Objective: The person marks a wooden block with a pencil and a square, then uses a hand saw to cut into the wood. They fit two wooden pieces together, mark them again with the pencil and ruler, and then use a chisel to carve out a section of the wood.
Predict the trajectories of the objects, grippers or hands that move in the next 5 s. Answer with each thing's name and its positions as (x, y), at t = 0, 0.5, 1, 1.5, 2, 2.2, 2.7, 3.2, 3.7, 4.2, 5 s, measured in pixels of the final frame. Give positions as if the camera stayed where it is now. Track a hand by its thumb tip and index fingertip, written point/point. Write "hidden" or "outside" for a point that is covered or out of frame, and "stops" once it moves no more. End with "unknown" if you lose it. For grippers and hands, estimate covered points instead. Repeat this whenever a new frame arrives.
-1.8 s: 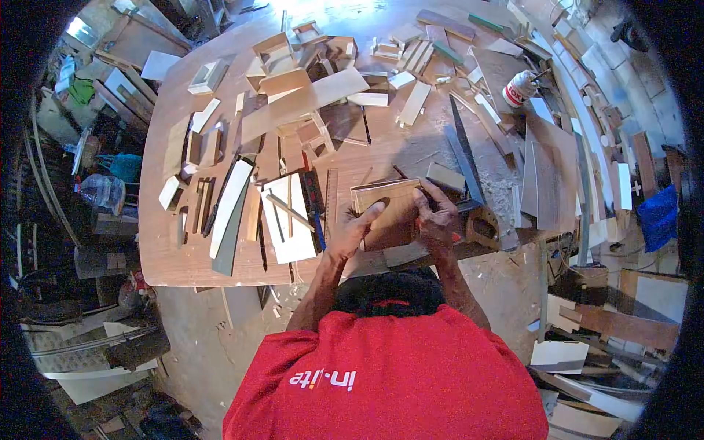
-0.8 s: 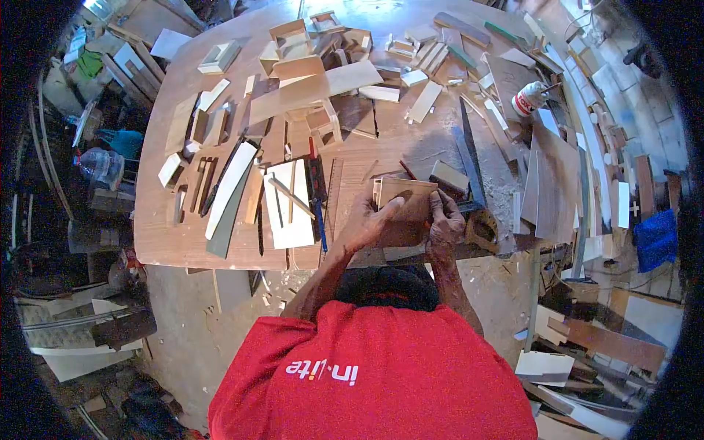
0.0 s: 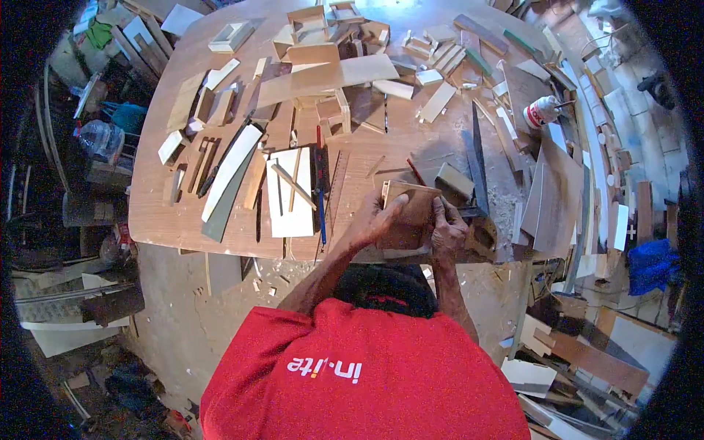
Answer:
small wooden box assembly: (409, 213) (414, 214) (410, 215) (397, 215) (390, 213) (391, 215) (396, 218) (406, 226) (426, 224) (427, 224) (412, 224)
left hand: (406, 197)/(410, 194) (412, 198)/(416, 192) (390, 191)/(403, 187) (366, 190)/(383, 174) (363, 189)/(382, 177) (366, 188)/(386, 178) (370, 196)/(386, 182) (394, 209)/(397, 205) (415, 241)/(414, 184) (415, 248)/(424, 191) (399, 209)/(401, 197)
right hand: (438, 199)/(438, 195) (442, 201)/(444, 195) (441, 208)/(452, 192) (423, 211)/(446, 188) (422, 210)/(436, 192) (424, 210)/(437, 194) (431, 212)/(439, 196) (438, 211)/(438, 201) (456, 212)/(447, 204) (456, 216)/(443, 203) (451, 211)/(449, 197)

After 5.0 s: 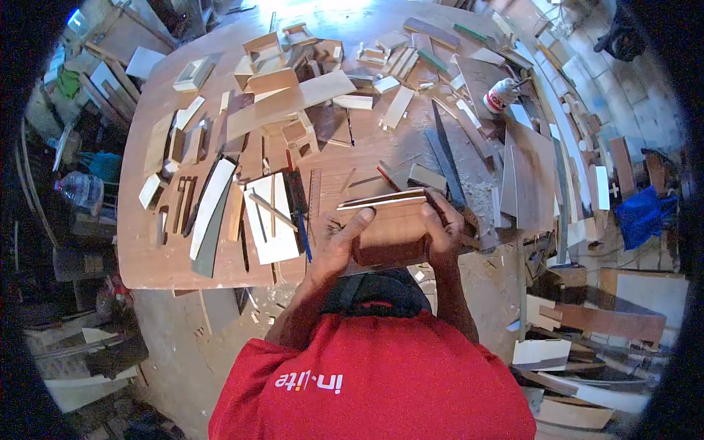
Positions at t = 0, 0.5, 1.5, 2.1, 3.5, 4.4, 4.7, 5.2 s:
small wooden box assembly: (387, 225) (375, 222) (367, 234) (379, 225) (400, 238) (401, 227) (396, 221) (390, 213)
left hand: (372, 213)/(372, 202) (346, 201)/(357, 189) (340, 215)/(354, 201) (352, 203)/(361, 196) (392, 223)/(389, 212) (401, 225)/(400, 209) (394, 218)/(393, 202) (382, 197)/(383, 190)
right hand: (423, 206)/(419, 194) (411, 195)/(401, 174) (397, 237)/(395, 193) (411, 214)/(420, 210) (432, 221)/(434, 218) (427, 206)/(424, 209) (423, 202)/(420, 207) (417, 193)/(415, 198)

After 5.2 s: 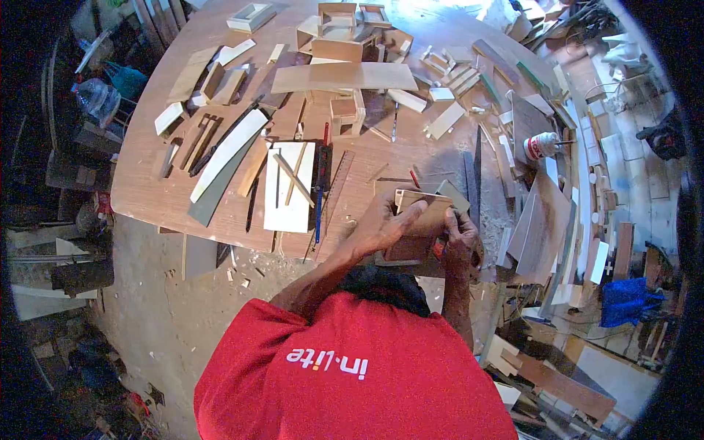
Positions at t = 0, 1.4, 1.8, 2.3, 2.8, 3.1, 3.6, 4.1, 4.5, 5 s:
small wooden box assembly: (419, 222) (408, 224) (413, 218) (432, 216) (433, 220) (430, 225) (445, 207) (447, 199) (443, 200) (432, 198)
left hand: (424, 206)/(424, 198) (383, 187)/(404, 184) (404, 188)/(411, 188) (429, 221)/(431, 197) (434, 225)/(434, 194) (421, 208)/(425, 194) (429, 207)/(432, 194) (432, 203)/(427, 185) (425, 202)/(425, 184) (413, 195)/(412, 194)
right hand: (448, 211)/(443, 214) (450, 218)/(454, 197) (450, 201)/(448, 203) (460, 201)/(451, 200) (461, 205)/(445, 201) (457, 202)/(452, 200) (451, 202)/(469, 179) (458, 204)/(469, 197) (455, 203)/(459, 197) (449, 195)/(457, 190)

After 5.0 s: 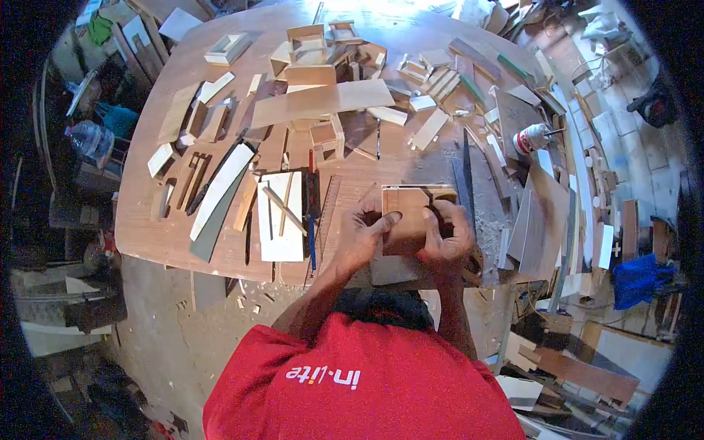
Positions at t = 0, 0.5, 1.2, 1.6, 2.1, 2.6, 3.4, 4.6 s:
small wooden box assembly: (415, 218) (410, 185) (399, 173) (392, 175) (396, 173) (403, 170) (417, 174) (432, 183)
left hand: (395, 217)/(394, 217) (386, 184)/(385, 187) (381, 192)/(383, 187) (379, 194)/(380, 188) (383, 193)/(385, 191) (393, 192)/(389, 183) (407, 202)/(402, 188) (402, 225)/(403, 192)
right hand: (431, 213)/(439, 207) (418, 215)/(413, 207) (426, 200)/(418, 191) (422, 199)/(413, 192) (429, 202)/(415, 193) (411, 198)/(414, 188) (419, 204)/(417, 191) (438, 215)/(433, 204)

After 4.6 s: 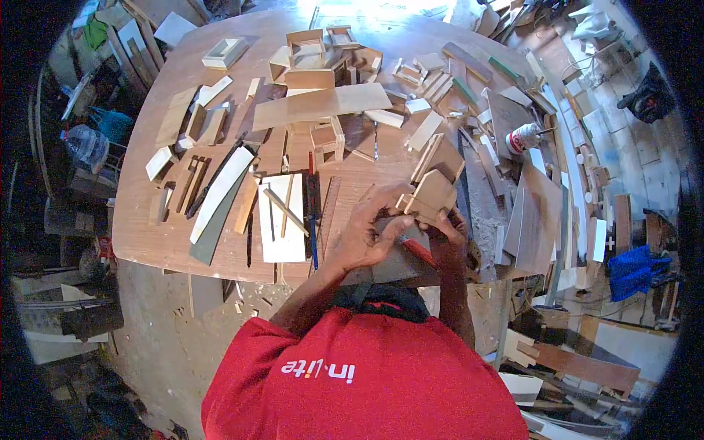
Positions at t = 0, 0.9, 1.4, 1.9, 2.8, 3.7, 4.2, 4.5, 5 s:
small wooden box assembly: (432, 180) (431, 181) (432, 177) (437, 179) (422, 174) (405, 171) (401, 170) (397, 174) (378, 179)
left hand: (407, 220)/(407, 188) (412, 220)/(409, 189) (402, 211)/(398, 188) (402, 214)/(399, 197) (411, 205)/(411, 193) (369, 180)/(387, 173) (370, 180)/(382, 172) (385, 194)/(383, 189) (373, 200)/(371, 193)
right hand: (439, 211)/(433, 201) (441, 213)/(434, 201) (438, 212)/(435, 199) (444, 209)/(436, 197) (431, 208)/(430, 195) (427, 213)/(418, 193) (429, 210)/(420, 196) (434, 214)/(422, 205) (418, 224)/(421, 219)

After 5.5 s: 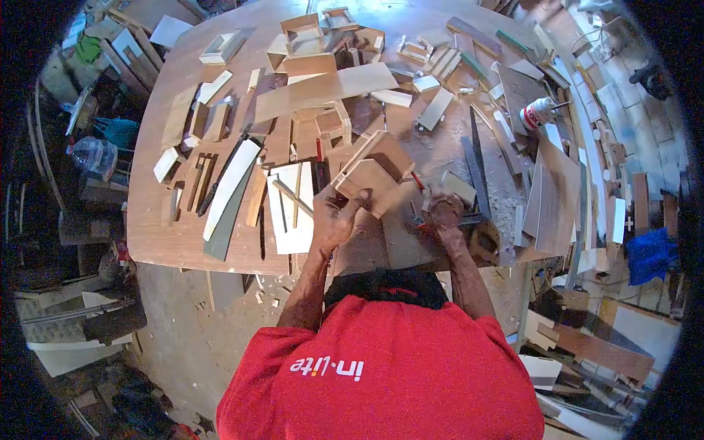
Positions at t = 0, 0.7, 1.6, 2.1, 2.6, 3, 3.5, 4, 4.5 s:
small wooden box assembly: (374, 173) (385, 175) (410, 184) (412, 185) (418, 181) (421, 187) (424, 190) (420, 188) (415, 184)
red and black pencil: (420, 185) (464, 179) (459, 232) (451, 211) (437, 210) (427, 214) (427, 215) (434, 212) (438, 207)
left hand: (364, 194)/(363, 187) (379, 198)/(376, 185) (399, 211)/(398, 191) (402, 213)/(401, 195) (396, 219)/(398, 185) (399, 221)/(406, 188) (399, 220)/(406, 193) (405, 218)/(405, 189) (403, 212)/(402, 188)
right hand: (427, 196)/(429, 194) (463, 181)/(463, 164) (441, 204)/(431, 188) (431, 198)/(433, 180) (394, 218)/(426, 178) (402, 216)/(415, 191) (405, 215)/(412, 195) (418, 207)/(418, 188) (429, 200)/(423, 183)

